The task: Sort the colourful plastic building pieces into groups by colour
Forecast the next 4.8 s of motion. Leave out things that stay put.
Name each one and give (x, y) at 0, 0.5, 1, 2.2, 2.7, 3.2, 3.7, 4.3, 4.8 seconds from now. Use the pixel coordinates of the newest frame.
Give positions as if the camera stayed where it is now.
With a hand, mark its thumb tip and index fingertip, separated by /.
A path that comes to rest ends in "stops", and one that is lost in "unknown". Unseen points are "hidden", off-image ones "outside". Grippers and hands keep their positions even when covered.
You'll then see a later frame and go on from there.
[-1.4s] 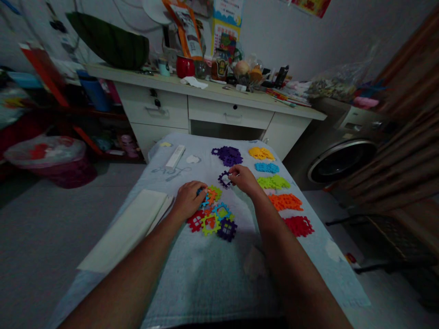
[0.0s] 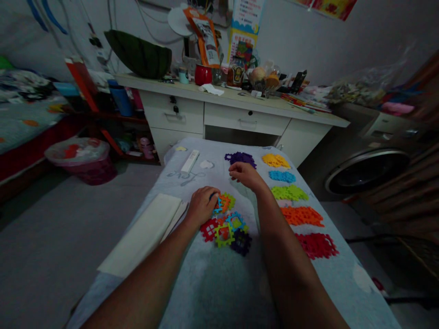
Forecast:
orange square piece: (224, 203) (224, 202) (231, 186) (292, 210) hidden hidden hidden hidden hidden
solid green square piece: (230, 200) (230, 200) (230, 200) (230, 200) (230, 200) (230, 196) (265, 188) (275, 192) hidden
right hand: (231, 174)/(230, 173) (230, 200)/(224, 199) (238, 184)/(235, 183) (293, 209)/(292, 208) (246, 205)/(244, 202) (233, 202)/(230, 199) (273, 183)/(270, 180) (285, 189)/(281, 189) (247, 203)/(244, 201)

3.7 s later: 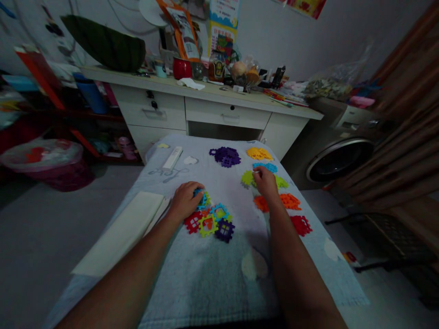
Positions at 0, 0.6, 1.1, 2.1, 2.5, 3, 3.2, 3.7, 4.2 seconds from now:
solid green square piece: (248, 179) (257, 182) hidden hidden hidden hidden hidden hidden hidden
blue open-frame square piece: (220, 213) (220, 213) (220, 213) (242, 168) hidden hidden hidden hidden hidden
purple window square piece: (224, 230) (224, 230) (224, 230) (224, 230) (224, 230) (224, 230) (224, 230) (225, 229) (225, 217)
right hand: (255, 174)/(252, 171) (266, 179)/(263, 179) (230, 194)/(228, 193) (248, 167)/(249, 166) unknown

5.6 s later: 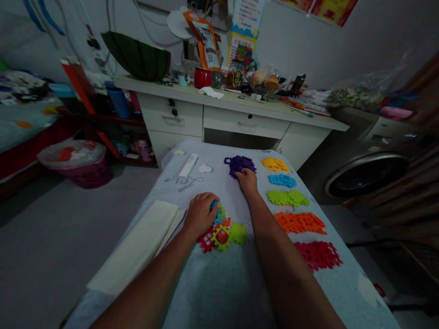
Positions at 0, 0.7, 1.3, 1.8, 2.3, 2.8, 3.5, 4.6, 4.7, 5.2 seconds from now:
blue patterned square piece: (217, 211) (217, 211) (212, 205) (244, 180) (273, 177) (274, 177) hidden hidden hidden hidden
blue square piece: hidden hidden (216, 209) (216, 209) (216, 209) (216, 209) (209, 206) (249, 183) (256, 179) (280, 176)
green heart-cutout square piece: (222, 237) (222, 237) (222, 237) (222, 237) (222, 237) (222, 237) (222, 237) (221, 235) (222, 233) (231, 220)
left hand: (218, 206)/(220, 203) (203, 189)/(209, 189) (202, 189)/(208, 189) (209, 193)/(212, 191) (211, 195)/(213, 193) (211, 194)/(213, 192) (194, 187)/(202, 185) (219, 257)/(223, 208) (220, 255)/(224, 208) (228, 228)/(226, 204)
right hand: (237, 173)/(240, 175) (220, 198)/(221, 195) (222, 205)/(216, 204) (251, 178)/(252, 176) (279, 178)/(275, 174) (280, 179)/(278, 175) (213, 215)/(209, 200) (254, 178)/(251, 176) (261, 176)/(260, 174) (279, 178)/(282, 172)

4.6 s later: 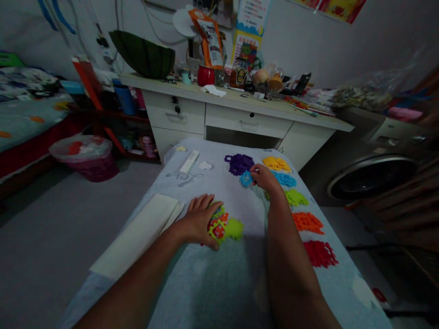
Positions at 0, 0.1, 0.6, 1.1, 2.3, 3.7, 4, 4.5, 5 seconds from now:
blue square piece: (246, 180) (254, 176) (278, 174) (278, 175) hidden hidden hidden hidden hidden
green heart-cutout square piece: (218, 229) (219, 228) (229, 215) (230, 214) (239, 214) hidden hidden hidden hidden
solid green square piece: (234, 228) (234, 228) (234, 228) (234, 228) (234, 228) (234, 228) (240, 229) (243, 218) (290, 188)
left hand: (215, 251)/(221, 204) (216, 248)/(222, 204) (225, 223)/(224, 200) (219, 205)/(219, 197) (212, 199)/(215, 195) stops
right hand: (253, 176)/(250, 173) (260, 174)/(259, 172) (278, 177)/(282, 171) unknown

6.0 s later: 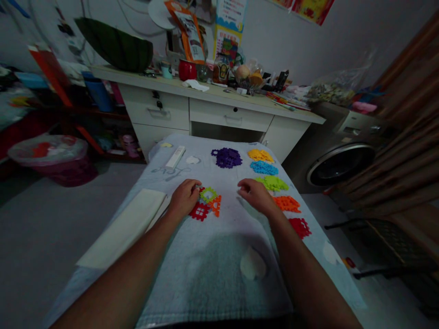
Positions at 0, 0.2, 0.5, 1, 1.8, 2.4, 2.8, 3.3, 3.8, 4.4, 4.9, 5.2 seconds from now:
green open-frame square piece: (208, 196) (208, 196) (208, 196) (208, 196) (208, 196) (208, 196) (209, 197) (239, 186) (277, 179) (273, 182) hidden hidden
orange triangle piece: (215, 206) (215, 206) (218, 206) (236, 195) (285, 201) hidden hidden hidden hidden hidden hidden hidden
left hand: (197, 189)/(202, 186) (197, 189)/(202, 186) (200, 191)/(203, 187) (209, 200)/(209, 191) (203, 194)/(207, 191) (195, 192)/(201, 190) (197, 194)/(203, 193) (198, 195)/(204, 192) (199, 194)/(204, 192) (198, 194)/(204, 192) (193, 190)/(200, 187) (195, 191)/(201, 187)
right hand: (242, 192)/(239, 188) (216, 215)/(216, 202) (220, 212)/(215, 202) (243, 196)/(235, 194) (292, 200)/(288, 199) (221, 203)/(217, 195) (210, 206)/(211, 201) (246, 183)/(242, 185) (284, 178)/(280, 179) (279, 176)/(275, 175) (200, 224)/(202, 204) (201, 219)/(204, 211)

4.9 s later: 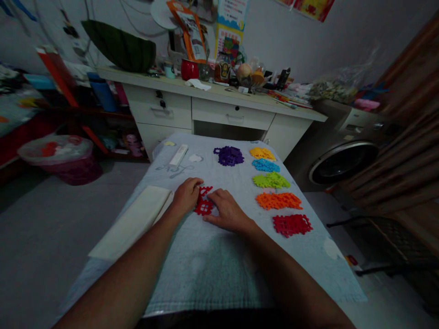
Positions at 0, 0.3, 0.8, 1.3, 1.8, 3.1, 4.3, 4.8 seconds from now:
red window square piece: (204, 207) (205, 206) (252, 200) (302, 219) hidden hidden hidden hidden
red triangle piece: (205, 192) (205, 192) (206, 190) (207, 190) (208, 192) (246, 199) hidden hidden
left hand: (197, 187)/(204, 184) (198, 188)/(204, 184) (204, 192)/(206, 187) (204, 192)/(206, 188) (202, 190)/(206, 185) (198, 186)/(202, 181) (201, 190)/(203, 184) (201, 190)/(203, 185)
right hand: (204, 219)/(206, 200) (205, 214)/(207, 207) (258, 196)/(253, 198) (306, 215)/(302, 217) (275, 206)/(271, 204) (255, 198)/(249, 198) (292, 216)/(289, 221) (253, 218)/(251, 214)

